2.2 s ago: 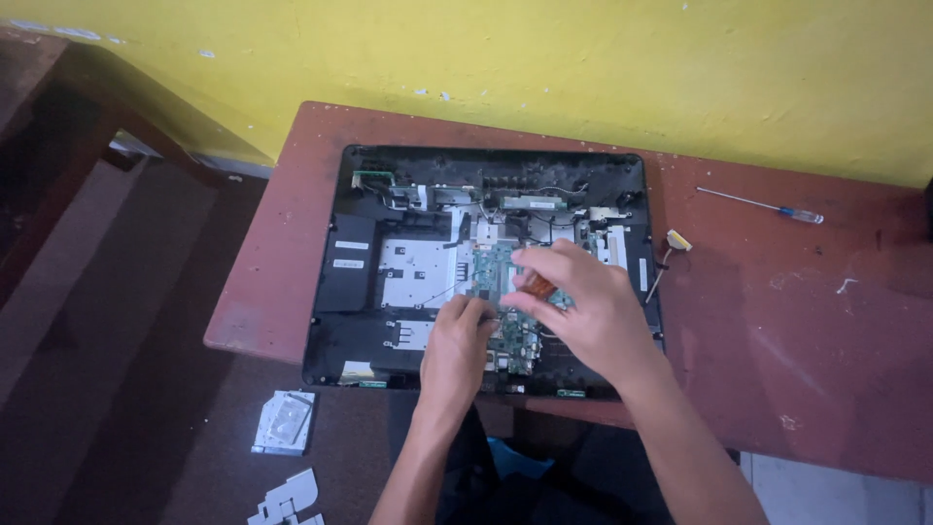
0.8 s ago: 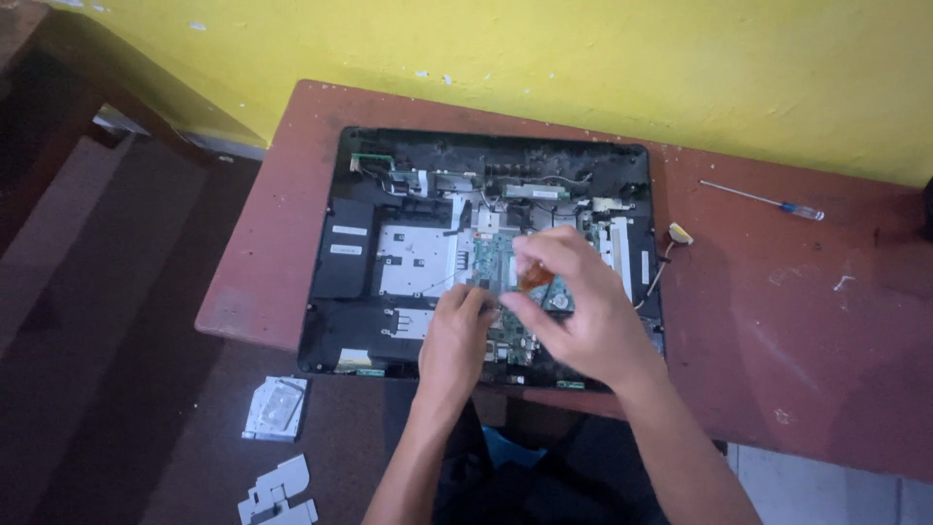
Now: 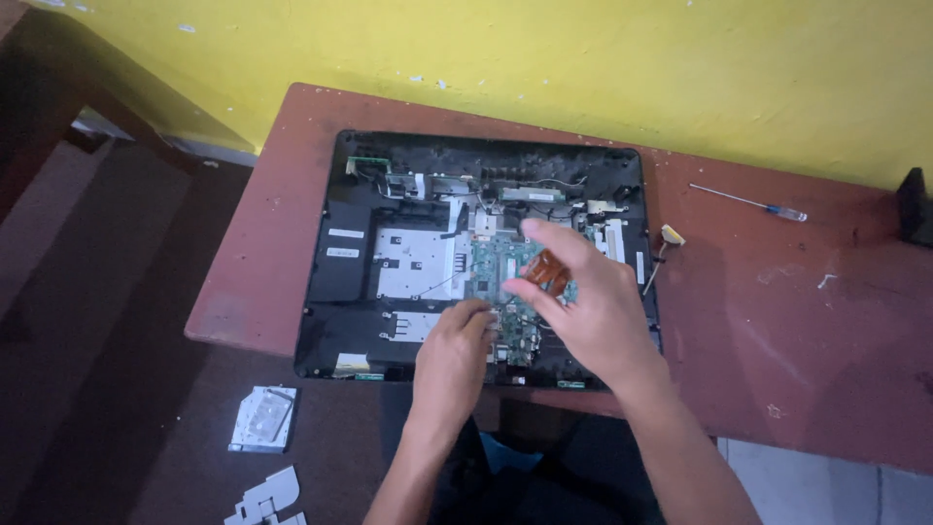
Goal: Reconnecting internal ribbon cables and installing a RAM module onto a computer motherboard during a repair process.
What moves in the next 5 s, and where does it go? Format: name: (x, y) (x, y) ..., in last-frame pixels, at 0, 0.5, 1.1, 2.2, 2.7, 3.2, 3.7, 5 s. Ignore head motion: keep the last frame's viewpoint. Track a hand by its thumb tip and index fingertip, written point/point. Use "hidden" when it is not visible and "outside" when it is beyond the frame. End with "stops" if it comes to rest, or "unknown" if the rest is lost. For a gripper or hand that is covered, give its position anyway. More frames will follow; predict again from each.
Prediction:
orange-handled screwdriver: (531, 283) (538, 281) (545, 296) (565, 301) (550, 289) (612, 275) (823, 380) (779, 369)
left hand: (494, 331)/(493, 320) (536, 363)/(496, 321) (532, 363)/(498, 322) (531, 362)/(505, 322) (523, 362)/(496, 325) (514, 359)/(496, 338) (452, 319)/(448, 318) (481, 299)/(487, 291)
right hand: (512, 281)/(527, 218) (542, 291)/(540, 239) (514, 295)/(558, 302) (536, 293)/(545, 286) (525, 297)/(561, 257) (587, 284)/(658, 239) (871, 392)/(908, 417) (803, 397)/(833, 395)

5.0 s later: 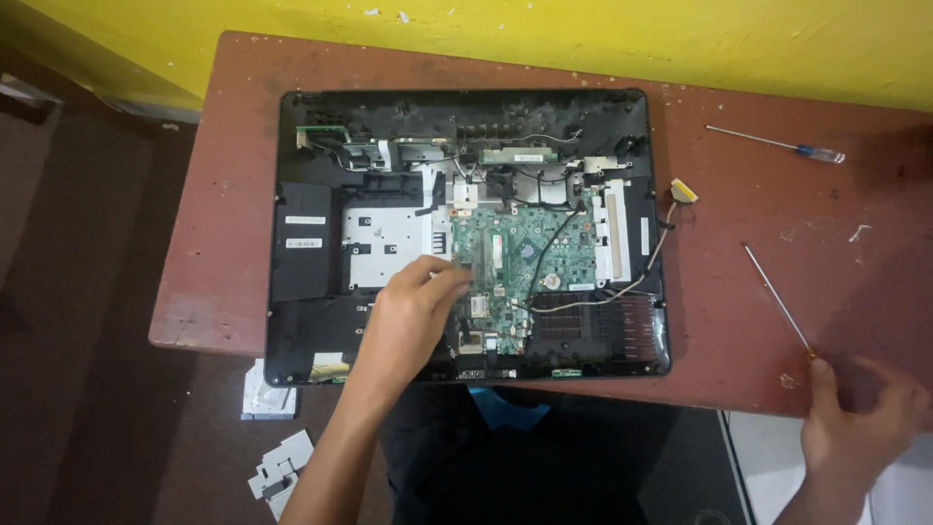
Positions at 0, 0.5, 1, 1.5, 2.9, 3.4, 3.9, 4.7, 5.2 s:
left hand: (463, 287)/(470, 277) (455, 287)/(460, 278) (456, 286)/(464, 284) (452, 286)/(463, 286) (471, 287)/(479, 287) (468, 290)/(480, 291) (464, 288)/(481, 289) (465, 289)/(482, 296) (466, 289)/(484, 297)
right hand: (824, 363)/(858, 361) (647, 309)/(651, 293) (503, 299)/(496, 293) (508, 302)/(497, 296) (503, 300)/(498, 292) (513, 302)/(499, 297) (518, 299)/(496, 293) (527, 313)/(496, 301) (523, 311)/(496, 304)

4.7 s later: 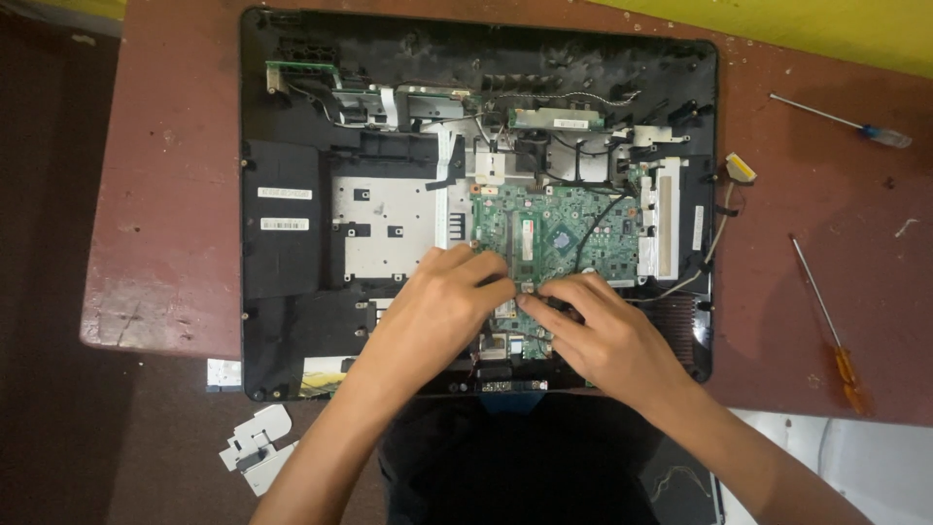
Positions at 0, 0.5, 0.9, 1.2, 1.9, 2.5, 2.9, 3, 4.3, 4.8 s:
left hand: (490, 289)/(511, 299) (491, 290)/(513, 299) (495, 282)/(515, 291) (497, 285)/(515, 281) (491, 287)/(506, 283) (485, 301)/(490, 295) (472, 372)/(466, 364) (472, 370)/(466, 362) (504, 370)/(499, 317) (501, 368)/(505, 317)
right hand: (558, 315)/(524, 302) (555, 313)/(524, 305) (555, 316)/(529, 309) (555, 317)/(529, 308) (561, 318)/(527, 313) (539, 319)/(545, 297) (546, 328)/(549, 309) (548, 328)/(551, 310) (543, 319)/(533, 318) (543, 321)/(531, 322)

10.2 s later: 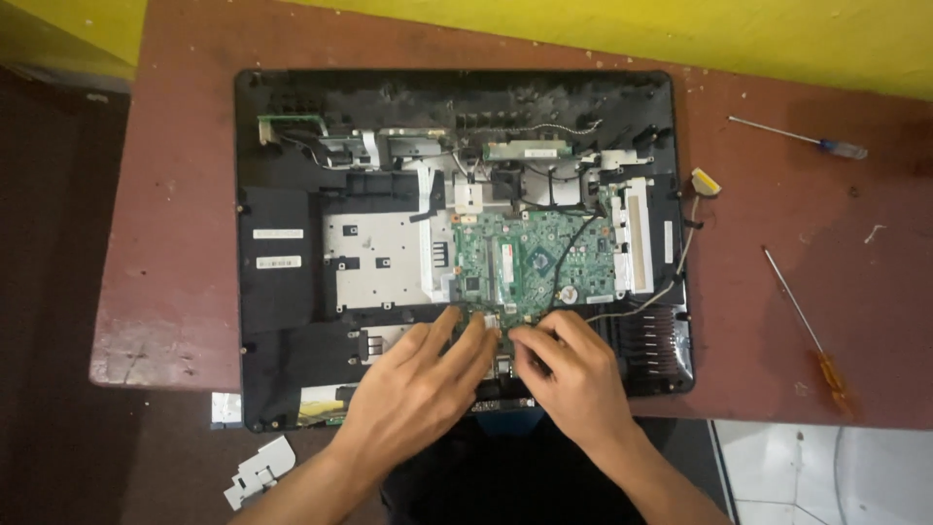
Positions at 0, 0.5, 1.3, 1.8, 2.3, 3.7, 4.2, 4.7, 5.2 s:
left hand: (480, 369)/(493, 332) (477, 356)/(492, 328) (465, 363)/(483, 335) (477, 359)/(493, 332) (474, 362)/(495, 329) (495, 329)/(463, 283) (491, 329)/(466, 292) (491, 324)/(472, 298) (483, 323)/(480, 288)

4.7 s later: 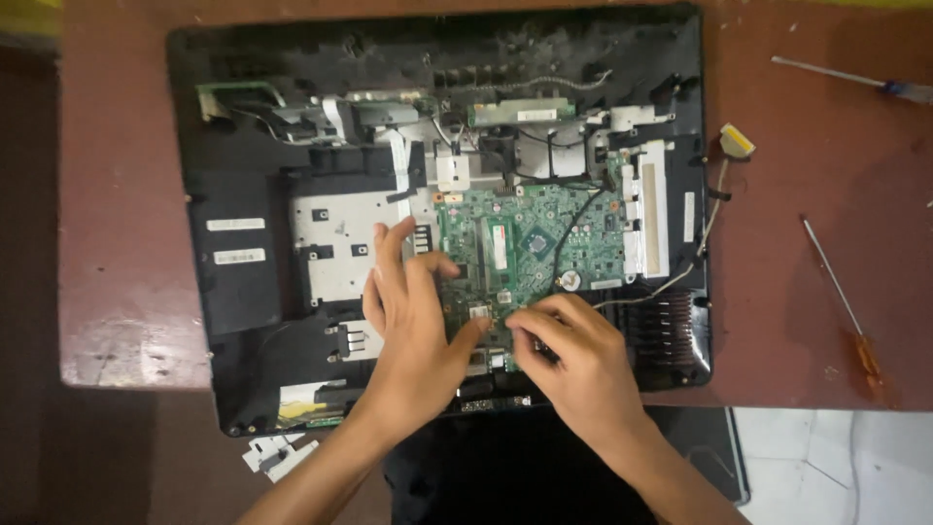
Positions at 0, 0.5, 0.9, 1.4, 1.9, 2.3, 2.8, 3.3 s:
left hand: (480, 315)/(456, 288) (471, 314)/(466, 276) (474, 317)/(468, 275) (471, 322)/(465, 279) (471, 320)/(465, 283) (460, 322)/(468, 288) (469, 322)/(470, 283) (465, 305)/(451, 262)

